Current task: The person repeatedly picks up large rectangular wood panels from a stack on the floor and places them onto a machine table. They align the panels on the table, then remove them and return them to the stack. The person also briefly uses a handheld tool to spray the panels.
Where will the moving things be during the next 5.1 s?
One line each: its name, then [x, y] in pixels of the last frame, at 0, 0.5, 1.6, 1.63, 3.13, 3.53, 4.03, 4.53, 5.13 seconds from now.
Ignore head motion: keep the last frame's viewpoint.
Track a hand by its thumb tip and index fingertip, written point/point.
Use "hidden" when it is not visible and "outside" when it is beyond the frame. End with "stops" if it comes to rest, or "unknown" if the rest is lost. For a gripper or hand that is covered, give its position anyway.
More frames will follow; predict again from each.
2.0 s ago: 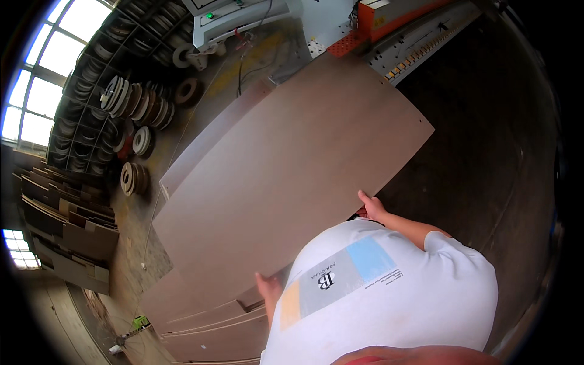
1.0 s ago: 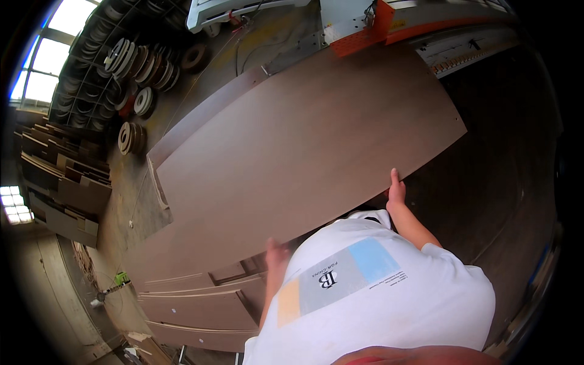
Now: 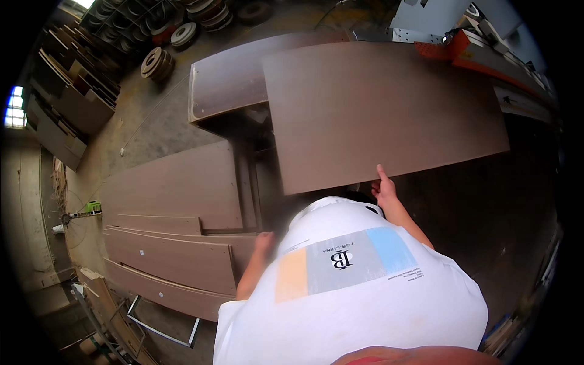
wide brown wood panel: [383, 111] [402, 112] [455, 108] [458, 110] hidden hidden hidden hidden hidden
brown wood panel with sticker: [164, 258] [164, 258] [164, 258] [164, 258] [164, 258] [178, 268] [180, 269] [185, 267] [170, 263]
left hand: [274, 232]/[274, 235] [275, 221]/[275, 223] [315, 196]/[314, 195] [316, 197]/[315, 195] [268, 278]/[271, 276] [241, 288]/[249, 280] [254, 280]/[258, 275] [261, 276]/[270, 271] [244, 272]/[252, 262]
right hand: [379, 166]/[376, 176] [341, 180]/[339, 191] [410, 160]/[407, 172] [413, 159]/[410, 171] [351, 212]/[352, 204] [350, 219]/[351, 212] [349, 223]/[349, 213] [347, 222]/[347, 213] [280, 209]/[283, 205]

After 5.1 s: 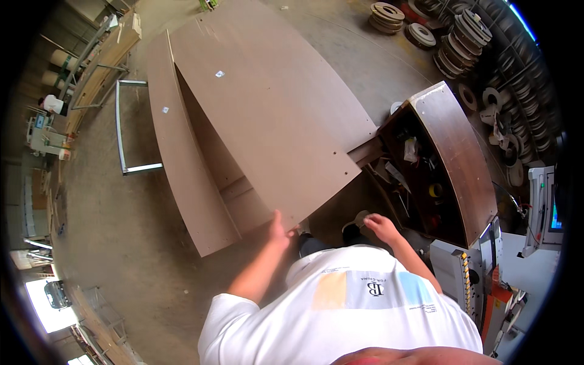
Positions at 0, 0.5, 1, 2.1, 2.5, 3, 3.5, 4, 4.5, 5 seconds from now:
brown wood panel with sticker: [257, 123] [382, 120] [404, 95] [464, 164] [493, 221] [484, 233] [486, 232] [490, 245] [497, 261] [491, 263]
left hand: [276, 210]/[288, 211] [385, 199]/[391, 205] [317, 118]/[323, 124] [359, 118]/[361, 125] [415, 166]/[413, 173] [418, 170]/[416, 181] [411, 161]/[408, 169] [417, 180]/[414, 188] [432, 218]/[429, 223] [425, 239]/[419, 236]
right hand: [366, 223]/[366, 222] [410, 184]/[405, 184] [464, 160]/[459, 168] [459, 248]/[451, 256] [467, 281]/[466, 285] [450, 267]/[440, 270] [452, 274]/[443, 275] [454, 286]/[445, 288] [457, 301]/[448, 302] [458, 295]/[447, 297]

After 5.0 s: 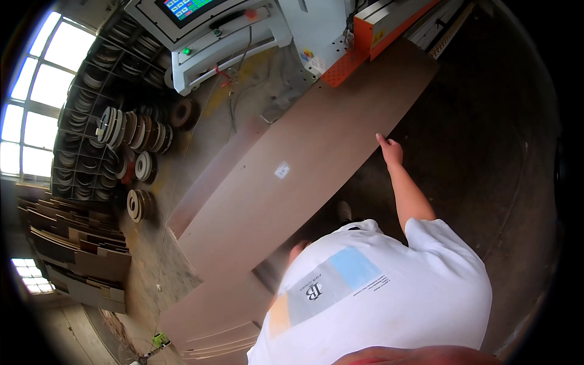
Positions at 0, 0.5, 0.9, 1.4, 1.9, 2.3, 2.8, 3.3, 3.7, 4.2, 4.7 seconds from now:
brown wood panel with sticker: [312, 153] [293, 179] [285, 192] [278, 207] [324, 161] [355, 129] [367, 131] [375, 126] hidden hidden hidden
long narrow grooved wood panel: [219, 360] [219, 360] [219, 360] [219, 360] [219, 360] [219, 360] [219, 360] [219, 360] [219, 360] outside outside
left hand: [310, 241]/[309, 242] [283, 284]/[284, 284] [293, 290]/[295, 289] [281, 298]/[285, 298] [295, 289]/[299, 288] [300, 290]/[301, 289] [316, 293]/[316, 292] [329, 311]/[331, 309] [350, 327]/[352, 323] [350, 345]/[353, 339] [335, 338]/[335, 332]
right hand: [378, 135]/[384, 148] [339, 174]/[351, 186] [306, 207]/[318, 214] [284, 231]/[293, 238] [308, 204]/[316, 213] [331, 180]/[337, 189] [356, 147]/[357, 156] [316, 239]/[330, 233] [328, 256]/[337, 249] [356, 281]/[360, 274] [346, 299]/[346, 295]

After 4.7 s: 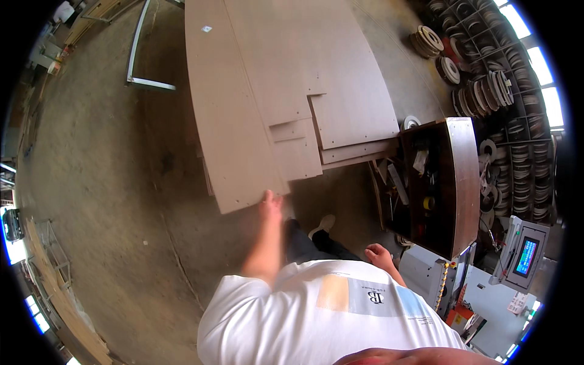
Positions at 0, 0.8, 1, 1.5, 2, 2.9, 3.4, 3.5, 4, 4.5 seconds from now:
long narrow grooved wood panel: [228, 96] [250, 105] [259, 101] [338, 100] [413, 110] [423, 120] [445, 171] [450, 176] [459, 216] [455, 227]
left hand: [267, 191]/[269, 191] [257, 198]/[258, 203] [267, 199]/[268, 201] [350, 190]/[353, 191] [419, 175]/[414, 180] [383, 93]/[382, 101] [401, 112]/[399, 120] [406, 113]/[403, 120] [441, 162]/[438, 167] [445, 185]/[439, 188]
right hand: [366, 252]/[367, 251] [370, 257]/[371, 256] [370, 245]/[369, 244] [387, 197]/[377, 199] [451, 183]/[445, 183] [478, 207]/[472, 215] [463, 256]/[459, 262] [458, 264]/[455, 270] [446, 292]/[444, 296] [438, 285]/[427, 288]

